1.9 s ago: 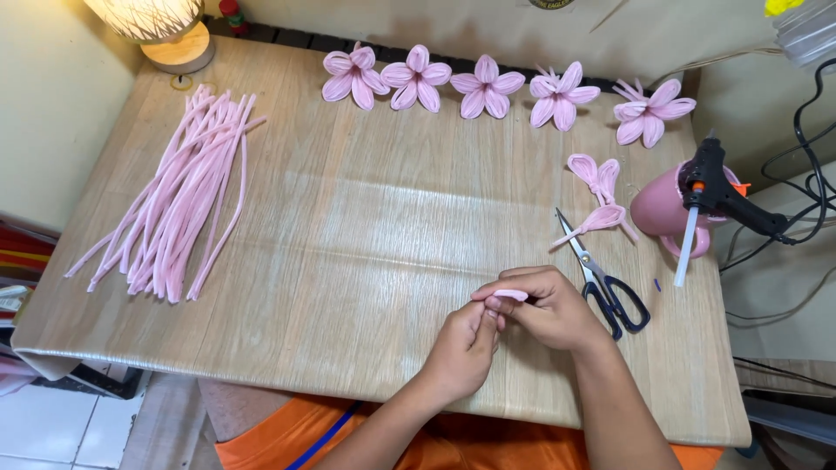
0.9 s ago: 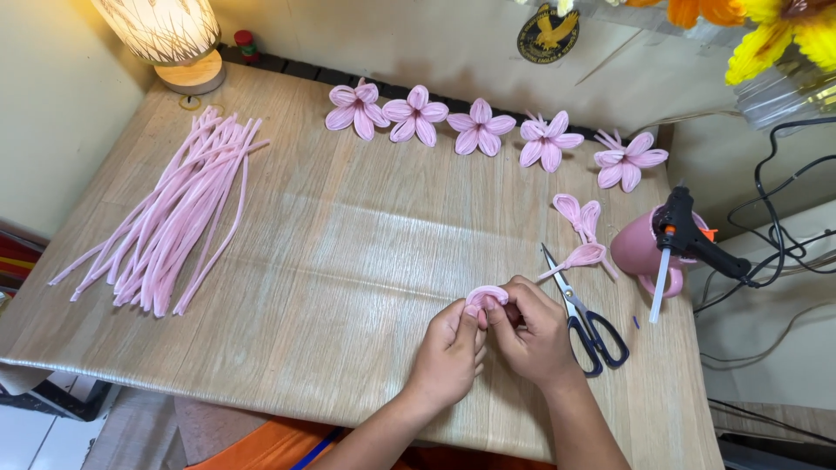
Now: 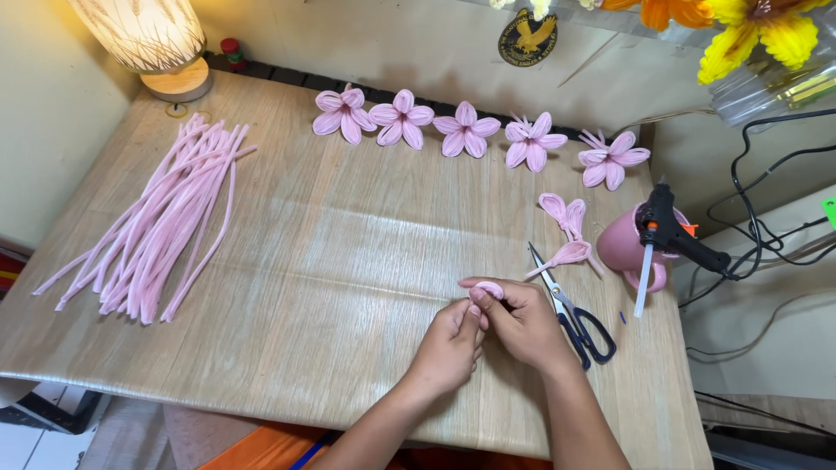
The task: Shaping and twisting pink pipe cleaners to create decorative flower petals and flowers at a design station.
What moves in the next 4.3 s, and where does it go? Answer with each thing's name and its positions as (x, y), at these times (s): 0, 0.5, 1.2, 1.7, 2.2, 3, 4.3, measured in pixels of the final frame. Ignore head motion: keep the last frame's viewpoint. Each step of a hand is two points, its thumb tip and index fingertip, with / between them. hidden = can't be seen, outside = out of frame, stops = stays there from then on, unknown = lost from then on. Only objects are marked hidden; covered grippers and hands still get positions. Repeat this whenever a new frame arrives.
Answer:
pink pipe cleaner petal: (487, 290) (485, 283) (561, 232) stops
pink pipe cleaner: (227, 225) (227, 225) (227, 225) (282, 241) (401, 308) (472, 327) (458, 333)
left hand: (477, 302)/(484, 327) (469, 307)/(483, 328) (355, 263)/(365, 265) (279, 277)/(291, 265) (401, 283)/(410, 289) (471, 331)/(475, 347) (460, 320)/(476, 311)
right hand: (473, 290)/(459, 290) (496, 275)/(490, 272) (467, 291)/(477, 263) (441, 314)/(438, 293) (423, 390)/(412, 374) (477, 288)/(446, 293) (442, 336)/(458, 370)

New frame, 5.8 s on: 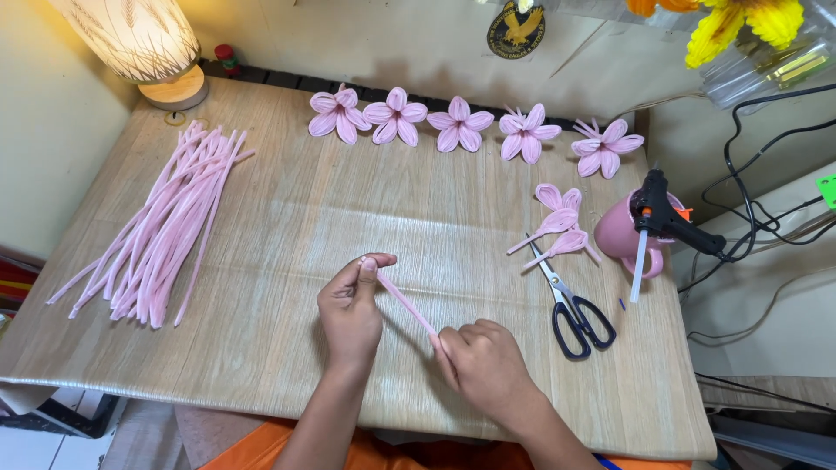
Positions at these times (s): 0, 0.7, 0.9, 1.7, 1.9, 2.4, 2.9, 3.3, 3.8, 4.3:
black-handled scissors: (563, 296) (563, 297) (544, 309) (495, 368) (481, 366) (504, 335) (531, 312) (540, 298) (534, 297) (542, 301)
pink pipe cleaner: (406, 304) (443, 312) (439, 302) (389, 301) (399, 301) (480, 301) (516, 366) (545, 418) stops
short pink pipe cleaner piece: hidden hidden hidden hidden hidden hidden (507, 330) (542, 367) stops
pink pipe cleaner: (201, 255) (201, 255) (201, 255) (201, 255) (201, 255) (201, 255) (201, 255) (201, 255) (247, 244) (423, 362)
left hand: (369, 261)/(391, 258) (391, 259)/(410, 263) (390, 255)/(411, 249) (359, 246)/(380, 242) (384, 258)/(401, 251) (427, 283)/(446, 284) (478, 328)/(488, 310) (284, 245)/(269, 226) (248, 284)/(240, 273) (435, 316)/(438, 317)
right hand: (434, 340)/(443, 355) (565, 320)/(586, 331) (553, 330)/(553, 337) (548, 433)/(502, 380) (516, 430)/(480, 379) (476, 396)/(481, 364) (520, 338)/(534, 340) (554, 319)/(559, 302) (535, 315)/(543, 302) (432, 354)/(427, 321)

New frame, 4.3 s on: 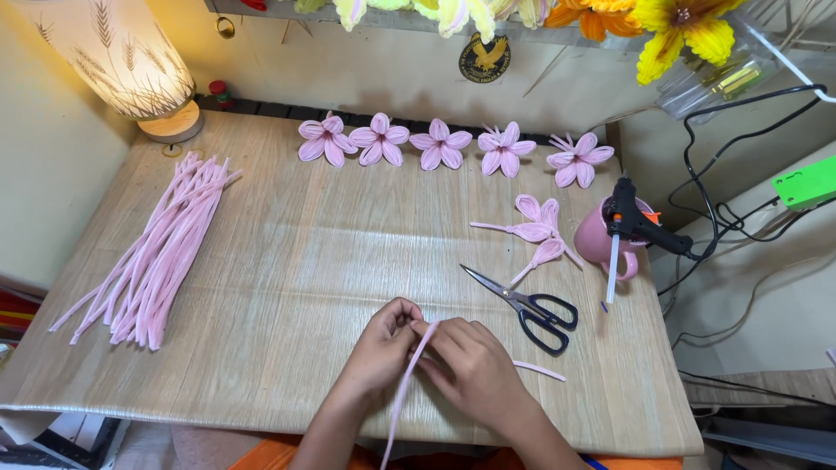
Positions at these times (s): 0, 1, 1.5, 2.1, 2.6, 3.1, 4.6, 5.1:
pink pipe cleaner: (410, 367) (397, 378) (422, 371) (424, 374) (430, 411) (428, 411) (398, 328) (413, 307)
left hand: (422, 324)/(424, 325) (309, 286)/(345, 306) (396, 307)/(427, 325) (412, 314)/(448, 316) (425, 320)/(450, 308) (422, 320)/(446, 308) (360, 281)/(384, 283) (423, 314)/(440, 308)
right hand: (419, 359)/(413, 328) (420, 417)/(411, 406) (420, 365)/(440, 390) (424, 368)/(439, 396) (423, 369)/(443, 394) (421, 370)/(442, 395) (419, 357)/(444, 382) (434, 341)/(443, 380)

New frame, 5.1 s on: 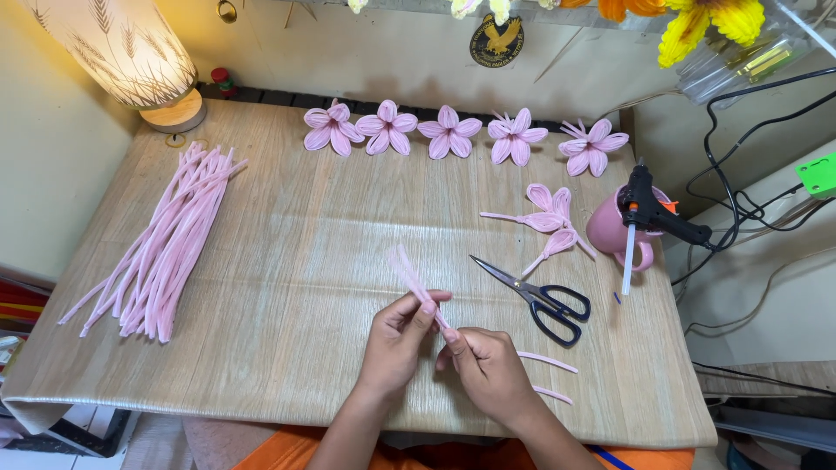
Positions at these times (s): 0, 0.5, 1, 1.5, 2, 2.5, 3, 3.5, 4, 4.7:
pink pipe cleaner: (425, 299) (408, 320) (417, 301) (409, 306) (418, 329) (435, 331) (449, 339) (453, 340) (464, 326) (460, 328)
left hand: (434, 305)/(451, 300) (373, 273)/(389, 293) (423, 300)/(432, 297) (412, 297)/(420, 293) (408, 294)/(416, 295) (441, 320)/(449, 318) (451, 331)/(460, 343) (453, 331)/(470, 342) (461, 330)/(468, 351) (307, 273)/(308, 254)
right hand: (446, 334)/(455, 373) (428, 349)/(438, 388) (437, 340)/(442, 385) (432, 357)/(420, 349) (439, 387)/(427, 384) (443, 350)/(434, 341) (451, 324)/(448, 315) (457, 330)/(467, 325) (465, 325)/(478, 331) (472, 317)/(480, 318)

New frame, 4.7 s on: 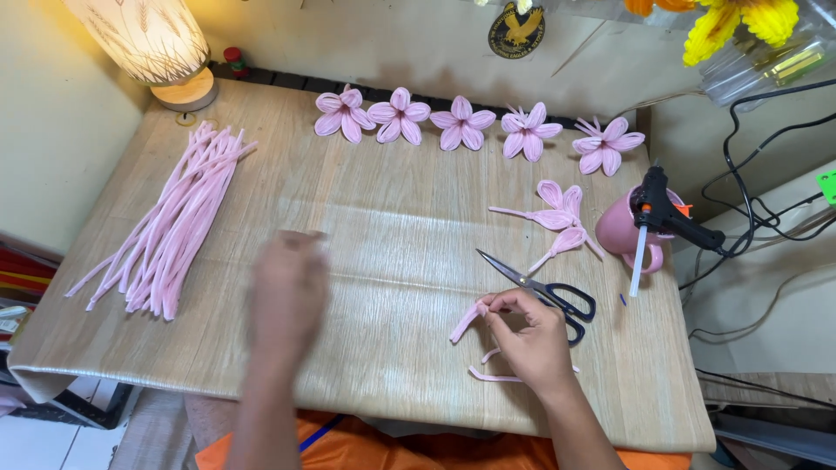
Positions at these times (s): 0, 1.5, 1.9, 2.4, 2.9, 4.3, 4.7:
pink pipe cleaner: (468, 321) (454, 297) stops
pink pipe cleaner: hidden (407, 266) (407, 312) (488, 329) (487, 328) (459, 349) (456, 350)
left hand: (317, 258)/(318, 240) (416, 275)/(427, 279) (378, 253)/(395, 259) (479, 324)/(489, 333) (474, 329)/(481, 339) (462, 316)/(467, 300) (456, 309)/(462, 297)
right hand: (480, 311)/(487, 313) (430, 351)/(424, 347) (455, 385)/(453, 382) (491, 293)/(495, 306) (489, 295)/(484, 302) (464, 319)/(466, 330) (463, 313)/(437, 304)

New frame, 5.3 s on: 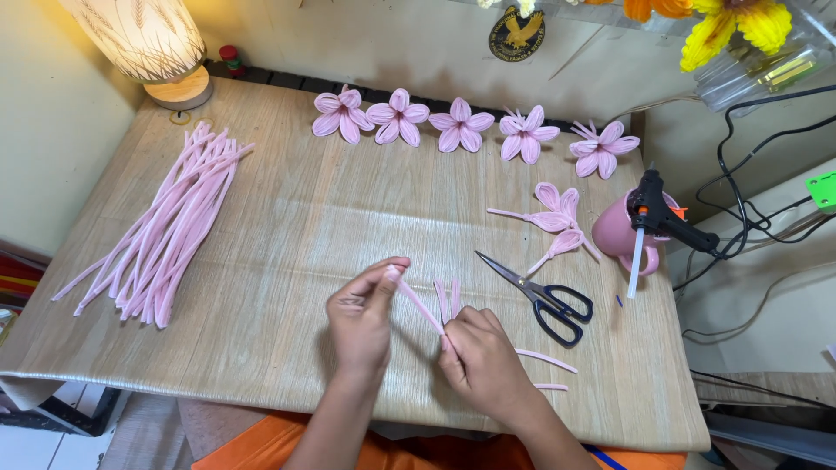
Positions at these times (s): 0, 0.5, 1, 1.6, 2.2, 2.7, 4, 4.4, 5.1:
pink pipe cleaner: (448, 302) (448, 302) (448, 302) (449, 313) (445, 355) (445, 353) (418, 331) (405, 337) (397, 316)
pink pipe cleaner: (421, 307) (405, 303) (398, 312) (397, 313) (405, 313) (411, 311) (416, 312) (409, 314) (404, 291)
left hand: (398, 277)/(400, 266) (370, 260)/(376, 257) (376, 261)/(384, 257) (380, 264)/(386, 261) (388, 267)/(393, 259) (392, 268)/(398, 262) (393, 267)/(399, 265) (391, 268)/(397, 263) (361, 262)/(366, 259)
right hand: (441, 343)/(454, 359) (437, 340)/(452, 374) (493, 321)/(481, 305) (460, 323)/(463, 329) (452, 344)/(447, 344) (447, 342)/(443, 344) (442, 325)/(447, 319) (421, 336)/(417, 319) (438, 331)/(437, 323)

